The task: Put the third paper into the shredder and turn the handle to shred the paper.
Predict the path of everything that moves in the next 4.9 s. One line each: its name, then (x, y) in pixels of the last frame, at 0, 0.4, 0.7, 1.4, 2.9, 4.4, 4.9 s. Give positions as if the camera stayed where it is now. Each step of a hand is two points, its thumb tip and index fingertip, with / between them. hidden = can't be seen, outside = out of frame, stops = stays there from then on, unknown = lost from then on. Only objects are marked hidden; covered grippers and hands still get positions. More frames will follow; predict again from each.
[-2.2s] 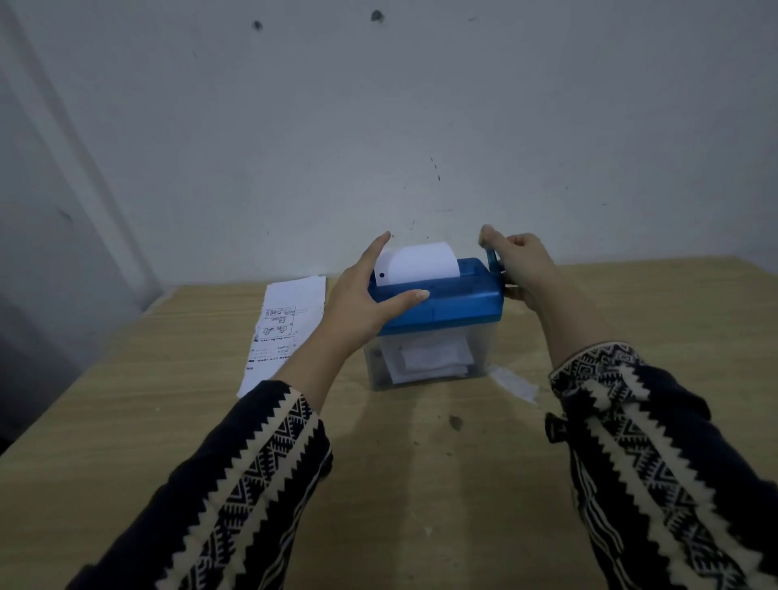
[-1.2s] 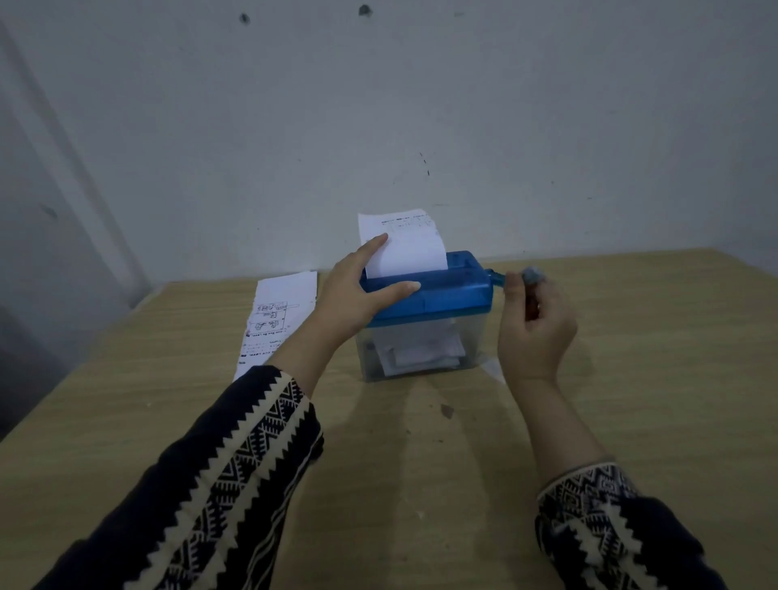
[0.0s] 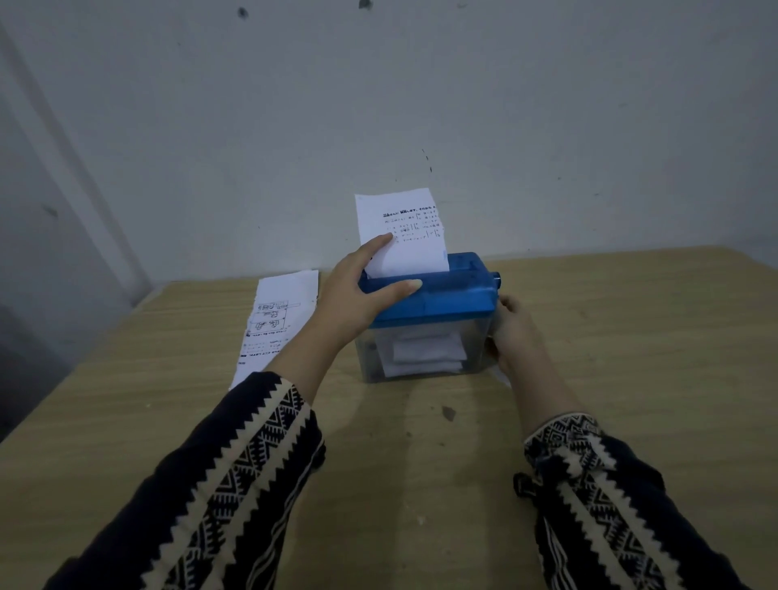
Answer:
white paper slip with lines of text: (402, 234) (400, 231) (399, 235) (401, 241) (410, 244) (408, 248) (407, 249)
blue shredder crank with taped knob: (496, 311) (500, 308) (499, 306) (513, 297) (500, 314) (503, 289) (519, 301)
right hand: (487, 301)/(481, 301) (508, 306)/(497, 312) (490, 296)/(485, 309) (501, 307)/(514, 290) (493, 295)/(483, 319) (460, 268)/(506, 282) (492, 307)/(500, 282)

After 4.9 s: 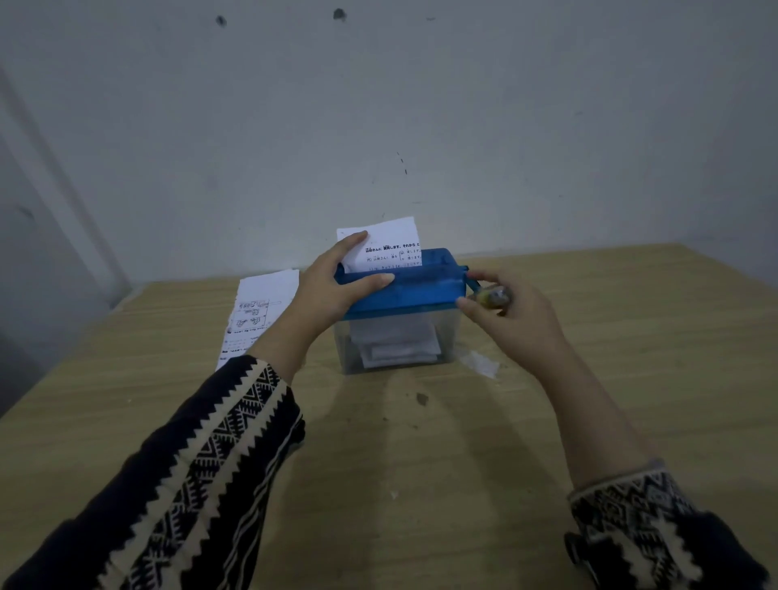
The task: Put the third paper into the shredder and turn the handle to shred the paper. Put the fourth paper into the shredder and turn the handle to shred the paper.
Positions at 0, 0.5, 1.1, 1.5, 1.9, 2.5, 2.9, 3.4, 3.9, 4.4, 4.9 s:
white paper slip with lines of text: (381, 246) (382, 246) (388, 253) (388, 259) (388, 259) (388, 264) (388, 267) hidden hidden hidden hidden
blue shredder crank with taped knob: (484, 292) (486, 258) (469, 269) (476, 296) (472, 293) (493, 274) (478, 243) (470, 267) (473, 306) (475, 304) (470, 326)
left hand: (389, 274)/(365, 232) (389, 273)/(367, 232) (396, 277)/(367, 229) (394, 274)/(364, 226) (393, 274)/(360, 228) (394, 273)/(360, 230) (392, 276)/(363, 232) (395, 276)/(362, 232) (392, 275)/(359, 231) (393, 272)/(358, 236) (275, 303)/(267, 290)
right hand: (459, 298)/(467, 275) (476, 261)/(471, 258) (448, 238)/(449, 267) (455, 292)/(466, 298) (471, 264)/(451, 289) (462, 263)/(482, 263) (461, 202)/(482, 247) (428, 236)/(433, 262) (462, 302)/(454, 308) (478, 302)/(474, 309) (431, 263)/(441, 253)

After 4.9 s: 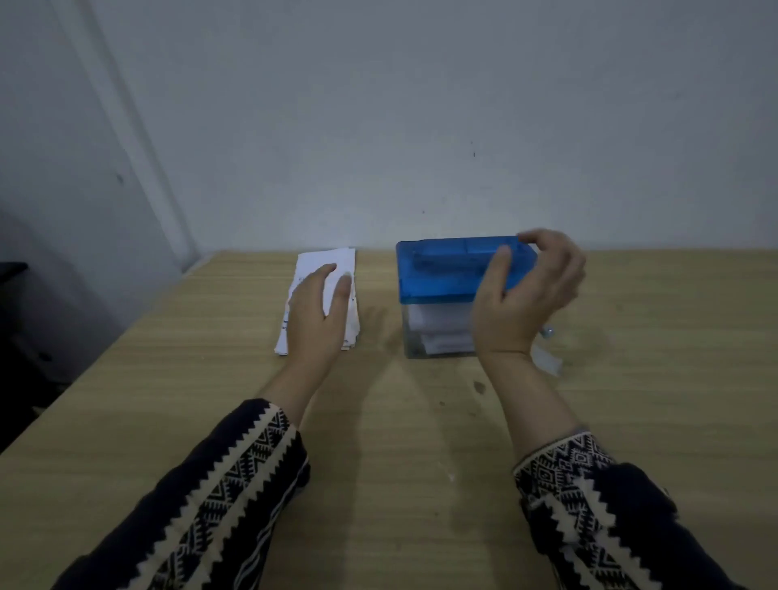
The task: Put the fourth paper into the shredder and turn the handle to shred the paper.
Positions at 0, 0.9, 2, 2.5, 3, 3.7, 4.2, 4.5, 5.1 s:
white paper slip with printed drawings: (321, 296) (320, 298) (310, 288) (430, 210) (466, 213) (458, 231) (468, 232) stops
blue shredder crank with taped knob: (543, 325) (543, 325) (543, 325) (546, 304) (548, 283) (544, 292) (547, 293) (558, 300) (568, 265)
left hand: (343, 278)/(335, 265) (262, 311)/(281, 311) (293, 279)/(287, 268) (408, 199)/(411, 185) (459, 206)/(444, 209) (442, 217)/(433, 234) (447, 219)/(443, 233) (450, 222)/(450, 228) (451, 227)/(453, 233)
right hand: (510, 249)/(521, 240) (328, 332)/(335, 339) (345, 293)/(335, 275) (520, 236)/(532, 219) (541, 275)/(541, 268) (538, 295)/(531, 291) (536, 289)/(538, 290) (537, 292)/(569, 293) (578, 264)/(565, 260)

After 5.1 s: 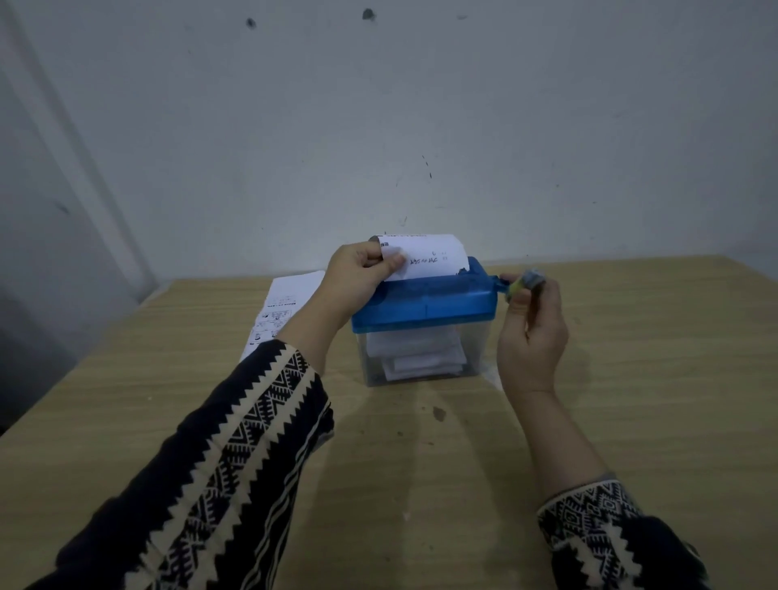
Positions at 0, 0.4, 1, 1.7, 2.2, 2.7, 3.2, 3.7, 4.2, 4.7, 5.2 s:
white paper slip with printed drawings: (423, 257) (423, 258) (432, 268) (433, 272) (429, 266) stops
blue shredder crank with taped knob: (515, 286) (517, 264) (507, 298) (505, 305) (504, 309) (518, 307) (517, 254) (502, 289) (502, 325) (513, 333) (522, 305)
left hand: (401, 251)/(404, 257) (403, 254)/(401, 265) (411, 264)/(391, 286) (402, 251)/(388, 287) (407, 254)/(384, 284) (410, 261)/(382, 282) (414, 265)/(389, 283) (401, 262)/(387, 281) (404, 252)/(388, 275) (411, 249)/(391, 275) (418, 254)/(387, 279)
right hand: (524, 286)/(513, 281) (525, 263)/(510, 271) (475, 266)/(474, 290) (511, 285)/(477, 289) (485, 288)/(496, 335) (497, 315)/(508, 293) (508, 246)/(506, 263) (466, 260)/(464, 285) (494, 326)/(488, 340) (499, 324)/(504, 362) (491, 292)/(506, 334)

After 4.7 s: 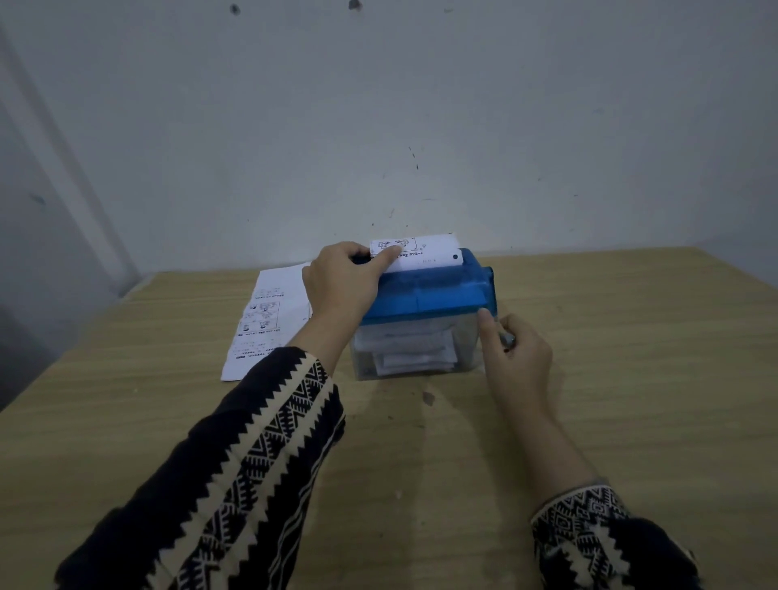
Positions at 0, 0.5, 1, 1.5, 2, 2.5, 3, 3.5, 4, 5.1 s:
white paper slip with printed drawings: (417, 253) (416, 252) (417, 254) (425, 255) (421, 238) (412, 241) (411, 214) (420, 219) (419, 228) (423, 247)
blue shredder crank with taped knob: (497, 319) (506, 291) (511, 298) (494, 282) (495, 295) (490, 291) (505, 293) (488, 239) (489, 311) (486, 262)
right hand: (484, 309)/(490, 347) (476, 279)/(491, 320) (496, 300)/(489, 278) (477, 240)/(465, 273) (499, 278)/(486, 277) (464, 277)/(475, 303) (479, 280)/(509, 278) (477, 211)/(477, 243) (472, 302)/(465, 320) (460, 243)/(469, 252)

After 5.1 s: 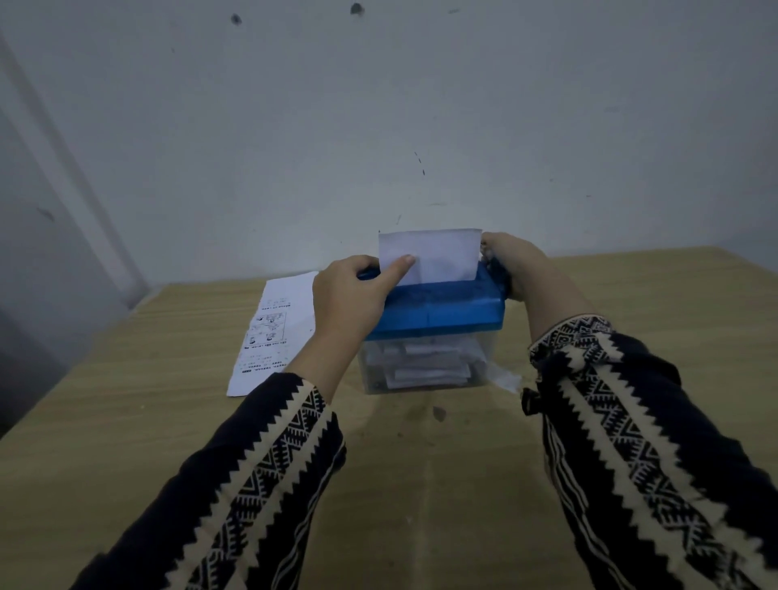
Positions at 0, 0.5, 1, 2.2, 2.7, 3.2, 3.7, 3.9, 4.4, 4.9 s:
white paper slip with printed drawings: (430, 257) (429, 261) (430, 262) (426, 265) (429, 271) (432, 277) (430, 283) hidden hidden hidden
blue shredder crank with taped knob: (497, 269) (506, 305) (505, 305) (507, 342) (518, 289) (505, 254) (507, 308) (507, 320) (499, 319) (502, 243)
left hand: (411, 251)/(389, 288) (408, 250)/(380, 293) (408, 248)/(373, 294) (403, 245)/(372, 282) (402, 251)/(386, 277) (406, 252)/(395, 266) stops
right hand: (469, 250)/(479, 259) (474, 291)/(469, 302) (508, 279)/(481, 300) (490, 347)/(505, 304) (506, 285)/(512, 285) (490, 223)/(500, 277) (477, 290)/(491, 301) (484, 306)/(489, 322) (487, 293)/(488, 326) (510, 221)/(515, 214)

